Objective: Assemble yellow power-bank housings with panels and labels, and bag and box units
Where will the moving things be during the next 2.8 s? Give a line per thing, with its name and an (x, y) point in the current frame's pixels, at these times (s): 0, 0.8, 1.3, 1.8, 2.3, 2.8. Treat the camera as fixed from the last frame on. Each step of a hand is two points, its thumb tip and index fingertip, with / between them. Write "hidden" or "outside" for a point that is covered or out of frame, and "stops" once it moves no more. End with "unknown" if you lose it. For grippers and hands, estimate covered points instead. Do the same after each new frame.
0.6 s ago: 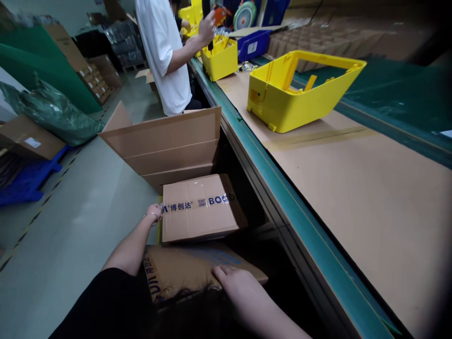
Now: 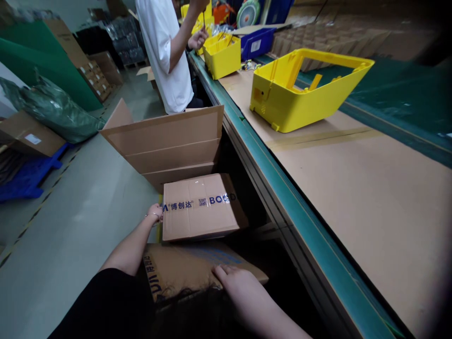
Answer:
small cutter blade: (162, 207) (162, 206) (161, 207) (162, 208) (161, 220) (165, 196)
left hand: (167, 208)/(164, 209) (166, 207)/(165, 208) (166, 208)/(164, 209) (165, 211)/(163, 212) (166, 223)/(164, 224) (167, 203)/(164, 201)

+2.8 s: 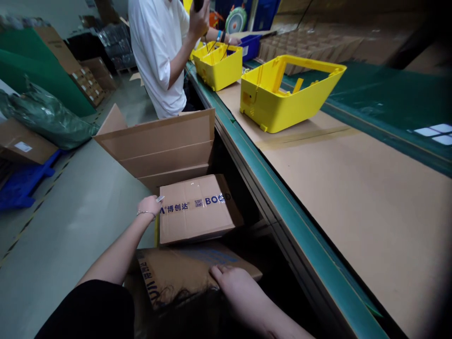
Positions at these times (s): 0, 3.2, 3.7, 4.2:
right hand: (227, 295)/(215, 282) (218, 289)/(212, 281) (224, 294)/(214, 283) (222, 291)/(212, 281)

